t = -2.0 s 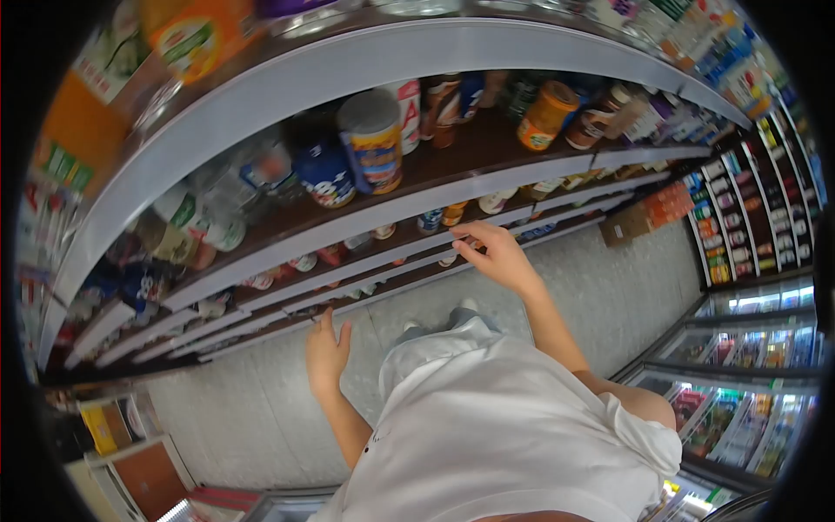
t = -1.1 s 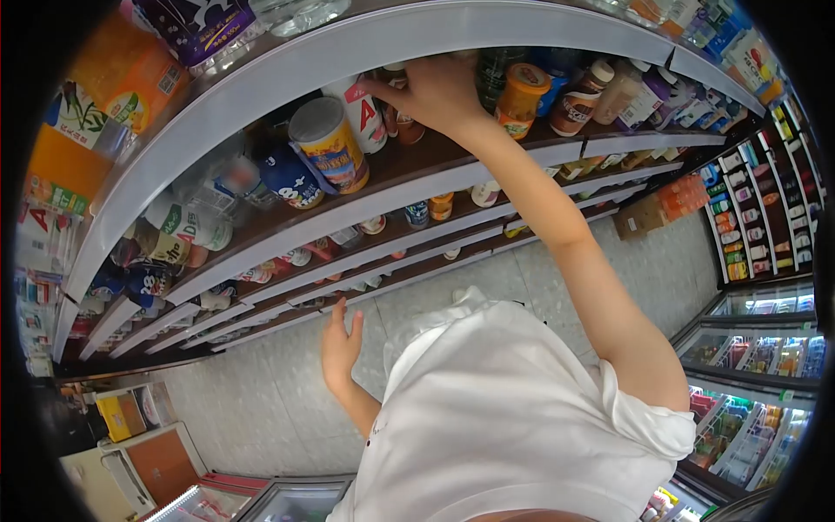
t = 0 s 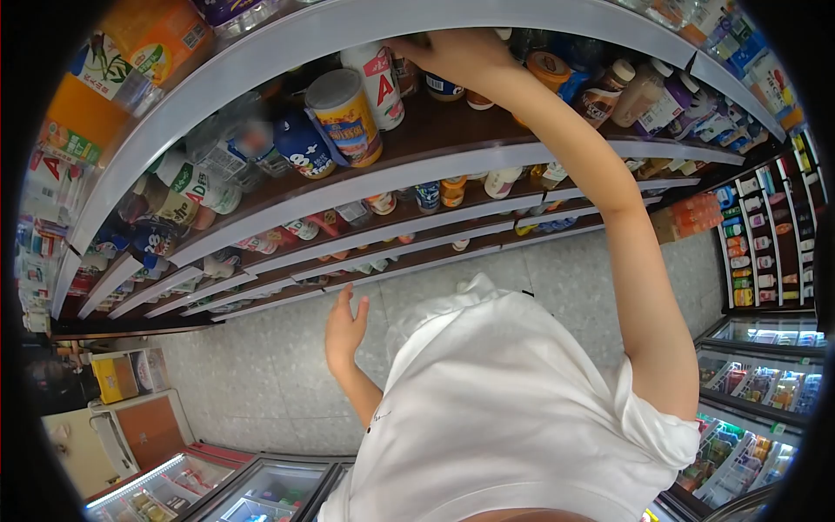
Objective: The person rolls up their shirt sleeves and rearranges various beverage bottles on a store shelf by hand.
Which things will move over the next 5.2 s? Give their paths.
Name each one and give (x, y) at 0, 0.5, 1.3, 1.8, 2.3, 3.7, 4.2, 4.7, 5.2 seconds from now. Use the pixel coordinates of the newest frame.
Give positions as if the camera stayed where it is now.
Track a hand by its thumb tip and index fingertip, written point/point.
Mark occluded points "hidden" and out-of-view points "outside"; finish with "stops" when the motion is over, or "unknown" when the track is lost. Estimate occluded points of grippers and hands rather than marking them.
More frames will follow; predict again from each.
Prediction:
white AD milk bottle with pink cap: (376, 85) (396, 89) (492, 86) stops
yellow and blue can: (344, 119) (344, 119) (350, 112) (381, 86) (392, 68) stops
dark blue 28+ bottle: (304, 144) (304, 144) (304, 144) (304, 144) (303, 142) (386, 119) (400, 115) (418, 111) (414, 114)
left hand: (365, 298)/(348, 283) (372, 299)/(358, 283) (385, 178)/(353, 156) (421, 145)/(396, 123) (306, 159)/(267, 162) (400, 150)/(364, 135) (407, 149)/(375, 124) (413, 148)/(386, 116) (424, 149)/(386, 116)
right hand: (400, 42)/(410, 13) (371, 59)/(375, 22) (519, 95)/(532, 63) (501, 144)/(499, 120) (489, 161)/(486, 147) (445, 204)/(441, 191) (423, 212)/(417, 200) (421, 194)/(415, 177) (440, 165)/(438, 143)

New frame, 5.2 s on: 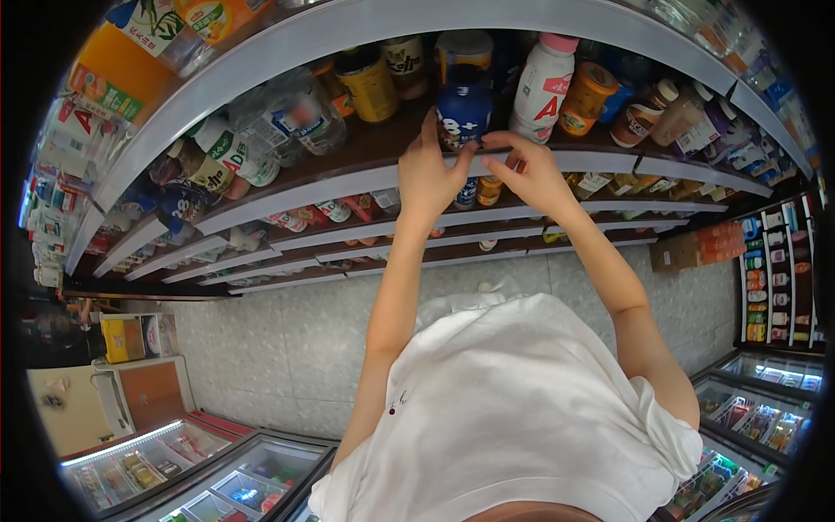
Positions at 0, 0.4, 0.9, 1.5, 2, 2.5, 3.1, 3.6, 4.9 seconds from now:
yellow and blue can: (465, 54) (465, 54) (479, 63) (445, 56) (416, 71) stops
dark blue 28+ bottle: (465, 108) (463, 111) (427, 107) (435, 107) (491, 92) stops
tea bottle with yellow label and cap: (368, 85) (368, 85) (368, 85) (368, 85) (368, 85) (366, 77) (398, 97) (446, 99) (449, 101)
clear water bottle with portrait label: (305, 112) (305, 112) (305, 112) (305, 112) (305, 112) (305, 112) (305, 112) (305, 112) (331, 98)
left hand: (472, 144)/(437, 107) (478, 142)/(433, 107) (443, 141)/(402, 115) (445, 143)/(412, 109) (501, 126)/(461, 92) (397, 78)/(339, 62) (419, 110)/(365, 72) (467, 120)/(409, 76) (361, 111)/(302, 104)
right hand: (486, 162)/(485, 139) (477, 145)/(495, 111) (445, 135)/(465, 97) (441, 136)/(452, 103) (504, 164)/(507, 141) (513, 180)/(509, 173) (504, 197)/(499, 192) (484, 214)/(479, 207) (449, 235)/(447, 230)

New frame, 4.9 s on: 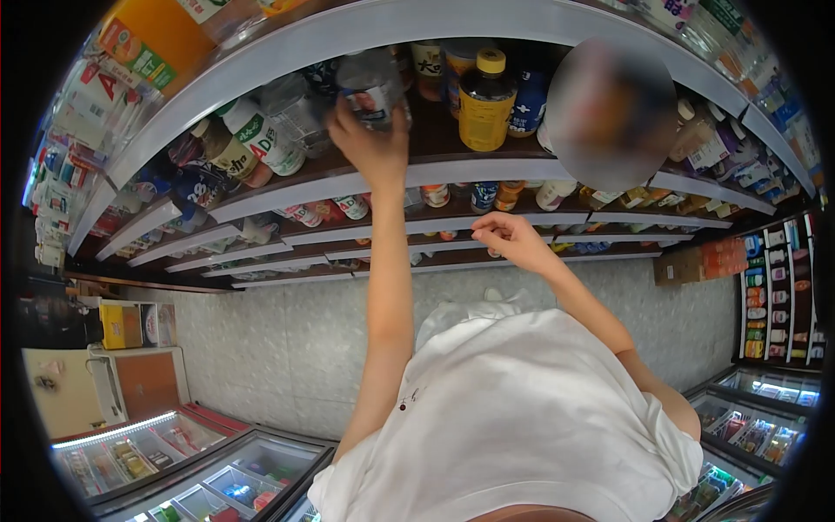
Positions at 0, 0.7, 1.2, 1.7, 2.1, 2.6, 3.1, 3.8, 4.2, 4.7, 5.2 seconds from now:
clear water bottle with portrait label: (370, 91) (417, 88) (417, 88) (417, 88) (417, 88) (417, 88) (417, 88) (417, 88) hidden hidden hidden
clear water bottle with white label: (296, 115) (296, 115) (296, 115) (296, 115) (296, 115) (296, 115) (297, 116) (378, 108) (379, 108) (385, 108) (387, 107)
left hand: (398, 107)/(340, 94) (384, 126)/(374, 120) (384, 133)/(387, 147) (387, 138)/(389, 152) (386, 139)/(389, 154) (326, 163)/(329, 163) (301, 190)/(282, 177) (304, 186)/(286, 176) (303, 189)/(286, 176) (302, 191)/(286, 177) (299, 178)/(263, 162)
right hand: (476, 236)/(472, 231) (479, 237)/(473, 231) (508, 227)/(500, 222) (529, 228)/(521, 225) (555, 194)/(547, 193) (440, 217)/(437, 213) (299, 142)/(323, 97) (353, 144)/(411, 98) (360, 138)/(415, 101) (376, 140)/(414, 113) (379, 141)/(416, 114)

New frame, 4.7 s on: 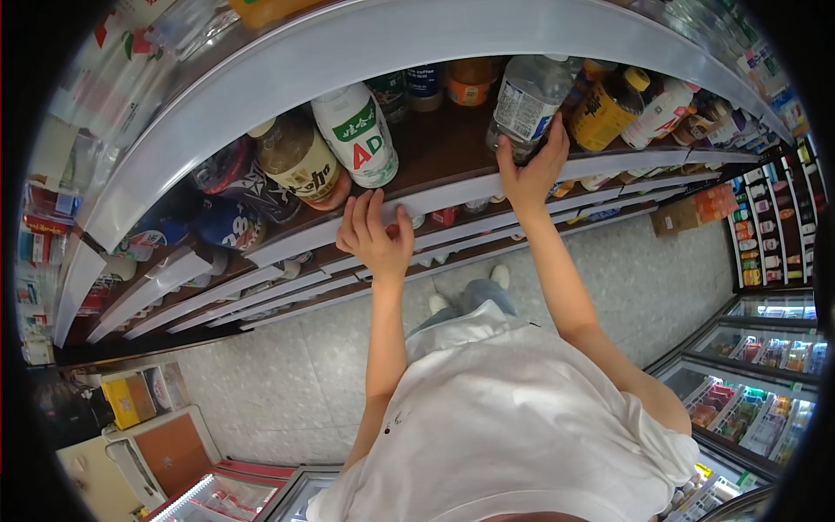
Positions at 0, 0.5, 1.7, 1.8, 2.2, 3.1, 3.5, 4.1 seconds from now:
barley tea bottle with cream label: (301, 163) (301, 163) (300, 161) (304, 160) (359, 134) (415, 113) stops
purple drink bottle with dark label: (247, 180) (247, 180) (247, 180) (247, 180) (247, 180) (249, 179) (266, 168) (328, 138)
left hand: (398, 206)/(377, 191) (410, 189)/(356, 172) (338, 171)/(278, 179) (340, 171)/(277, 178) (375, 170)/(338, 154) (294, 184)/(241, 202) (308, 165)/(253, 187) (354, 170)/(314, 157)

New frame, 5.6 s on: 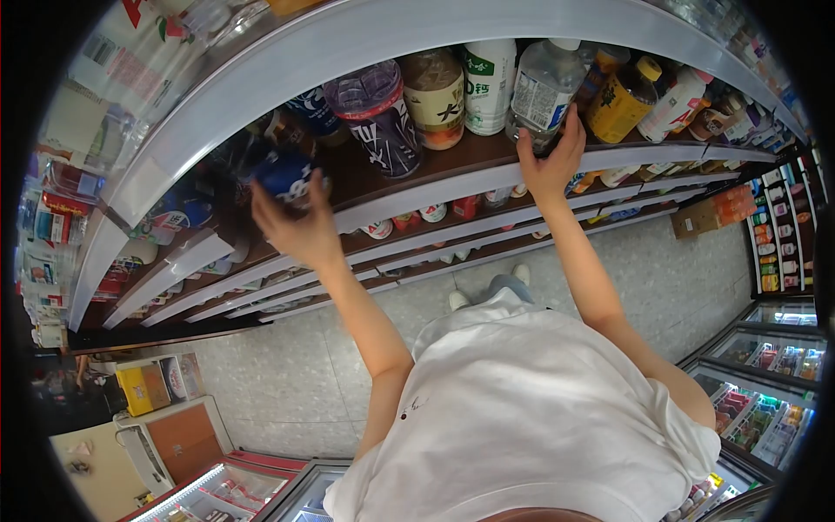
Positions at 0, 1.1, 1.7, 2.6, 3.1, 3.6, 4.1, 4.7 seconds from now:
tea bottle with yellow label and cap: (624, 102) (624, 102) (624, 102) (626, 106) (625, 147) (596, 152) (528, 139) (539, 138)
dark blue 28+ bottle: (283, 176) (333, 153) (330, 162) (332, 147) (331, 142) (340, 141) stops
left hand: (318, 171)/(256, 178) (323, 160)/(304, 154) (323, 166)/(303, 162) (326, 166)/(307, 159) (369, 147)/(302, 149) (399, 157)/(310, 140) (408, 167)/(311, 139) (408, 178)/(312, 138)
right hand: (520, 131)/(570, 107) (521, 136)/(569, 106) (556, 153)/(588, 118) (600, 110)/(643, 103) (626, 143)/(646, 129) (587, 161)/(613, 125) (514, 155)/(544, 118) (521, 154)/(554, 119)

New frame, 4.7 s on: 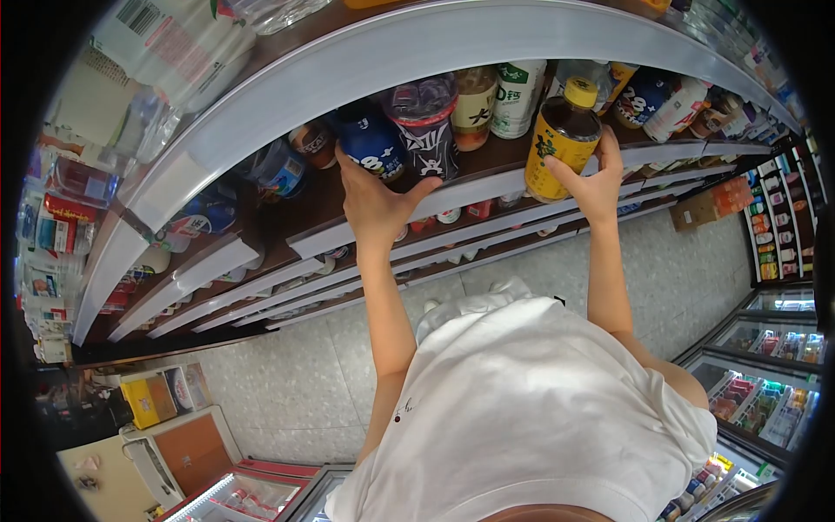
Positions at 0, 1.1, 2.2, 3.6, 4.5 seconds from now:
tea bottle with yellow label and cap: (564, 142) (593, 164) (508, 136) (503, 124) (475, 129)
left hand: (438, 180)/(340, 140) (422, 165)/(332, 143) (409, 153)/(332, 151) (431, 158)/(334, 151) (429, 158)/(333, 152)
right hand: (548, 157)/(576, 125) (587, 180)/(604, 138) (486, 166)/(521, 115) (482, 148)/(512, 112) (460, 147)/(487, 112)

